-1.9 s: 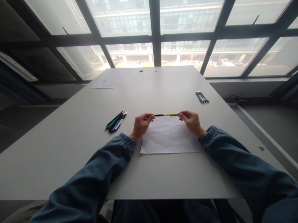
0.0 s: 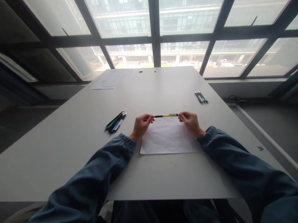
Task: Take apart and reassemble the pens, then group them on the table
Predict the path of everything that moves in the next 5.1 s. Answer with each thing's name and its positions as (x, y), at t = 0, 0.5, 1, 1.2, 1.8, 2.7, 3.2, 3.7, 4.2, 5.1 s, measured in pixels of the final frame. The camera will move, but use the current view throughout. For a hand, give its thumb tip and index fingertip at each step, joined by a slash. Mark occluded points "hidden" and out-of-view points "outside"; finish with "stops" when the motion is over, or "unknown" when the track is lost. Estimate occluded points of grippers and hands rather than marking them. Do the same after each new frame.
left hand: (154, 116)/(154, 119) (154, 116)/(154, 119) (154, 116)/(154, 120) (154, 116)/(155, 121) (154, 116)/(154, 121) (154, 116)/(154, 122) (154, 115)/(154, 123) (153, 115)/(153, 125) (153, 116)/(152, 125) (153, 115)/(150, 127)
right hand: (178, 114)/(178, 117) (178, 114)/(178, 118) (178, 114)/(178, 118) (178, 113)/(178, 119) (179, 113)/(178, 119) (179, 113)/(180, 120) (179, 113)/(180, 121) (179, 113)/(180, 122) stops

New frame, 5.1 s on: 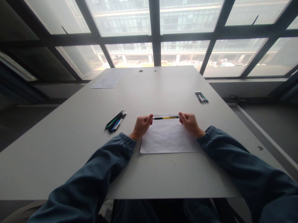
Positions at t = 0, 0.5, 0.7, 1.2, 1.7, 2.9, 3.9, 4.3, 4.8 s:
left hand: (153, 115)/(150, 126) (154, 115)/(154, 121) (154, 116)/(154, 119) (156, 117)/(154, 112) (155, 118)/(155, 120) (155, 117)/(156, 116) (154, 116)/(152, 125) (156, 118)/(155, 113) (156, 118)/(155, 117)
right hand: (179, 112)/(181, 123) (178, 113)/(178, 121) (176, 114)/(174, 118) (176, 115)/(176, 121) (176, 115)/(179, 124) stops

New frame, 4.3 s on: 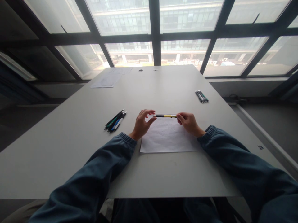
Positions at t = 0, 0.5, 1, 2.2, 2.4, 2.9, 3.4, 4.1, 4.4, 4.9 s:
yellow pen with black grip: (167, 116) (167, 116) (167, 117) (167, 116) (168, 115) (169, 115) (179, 108) (170, 116) (168, 118) (168, 118)
thin pen ink refill: hidden hidden hidden hidden (155, 115) (155, 114) (152, 108) (165, 125) stops
left hand: (157, 118)/(155, 112) (156, 117)/(155, 116) (155, 116)/(153, 121) (156, 117)/(157, 114) (155, 116)/(157, 113) (154, 115)/(155, 114) (147, 111)/(149, 111) (161, 124)/(161, 125) stops
right hand: (177, 114)/(178, 122) (177, 114)/(179, 122) (176, 115)/(178, 123) (177, 114)/(178, 121) (178, 113)/(178, 120) (178, 113)/(178, 118) (187, 107)/(184, 108) (177, 114)/(176, 113) stops

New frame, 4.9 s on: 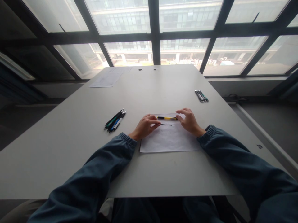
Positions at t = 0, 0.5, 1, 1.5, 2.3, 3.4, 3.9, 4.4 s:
left hand: (160, 124)/(161, 125) (160, 122)/(162, 121) (158, 120)/(159, 119) (159, 124)/(160, 122) (148, 111)/(151, 114) (157, 121)/(158, 119) (157, 122)/(159, 123) (157, 122)/(158, 122)
right hand: (177, 116)/(175, 114) (171, 121)/(170, 123) (175, 118)/(173, 121) (174, 122)/(173, 123) (183, 111)/(179, 110) (176, 116)/(174, 117) (174, 121)/(173, 123) (173, 122)/(173, 124)

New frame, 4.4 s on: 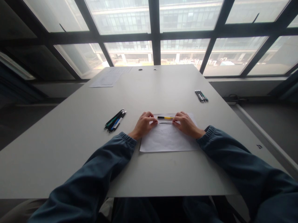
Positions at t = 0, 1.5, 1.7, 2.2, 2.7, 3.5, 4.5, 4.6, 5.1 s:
thin pen ink refill: (167, 123) (166, 122) (166, 122) (168, 116) (169, 115) (166, 119) (166, 120) stops
left hand: (157, 122)/(158, 123) (160, 122)/(160, 121) (160, 123)/(161, 120) (154, 116)/(154, 117) (155, 121)/(155, 120) (159, 120)/(158, 119) (160, 121)/(159, 120) (160, 122)/(159, 121) (161, 123)/(163, 122)

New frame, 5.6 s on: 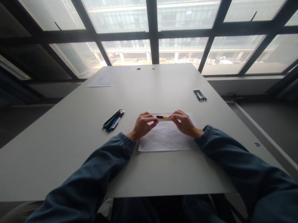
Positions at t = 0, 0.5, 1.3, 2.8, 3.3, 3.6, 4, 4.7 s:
yellow pen with black grip: (166, 117) (167, 117) (173, 111) (166, 116) stops
thin pen ink refill: (164, 120) (162, 116) (153, 110) hidden hidden hidden hidden hidden
left hand: (159, 121)/(159, 122) (156, 118)/(157, 119) (148, 113)/(148, 114) (155, 118)/(156, 118) (157, 120)/(155, 118) (157, 120)/(155, 118) (157, 120)/(155, 118) (157, 120)/(155, 114)
right hand: (171, 118)/(169, 120) (172, 119)/(170, 117) (178, 113)/(177, 112) (173, 116)/(171, 116) (173, 116)/(171, 116) (173, 116)/(170, 117) (173, 117)/(170, 117) (173, 117)/(170, 120)

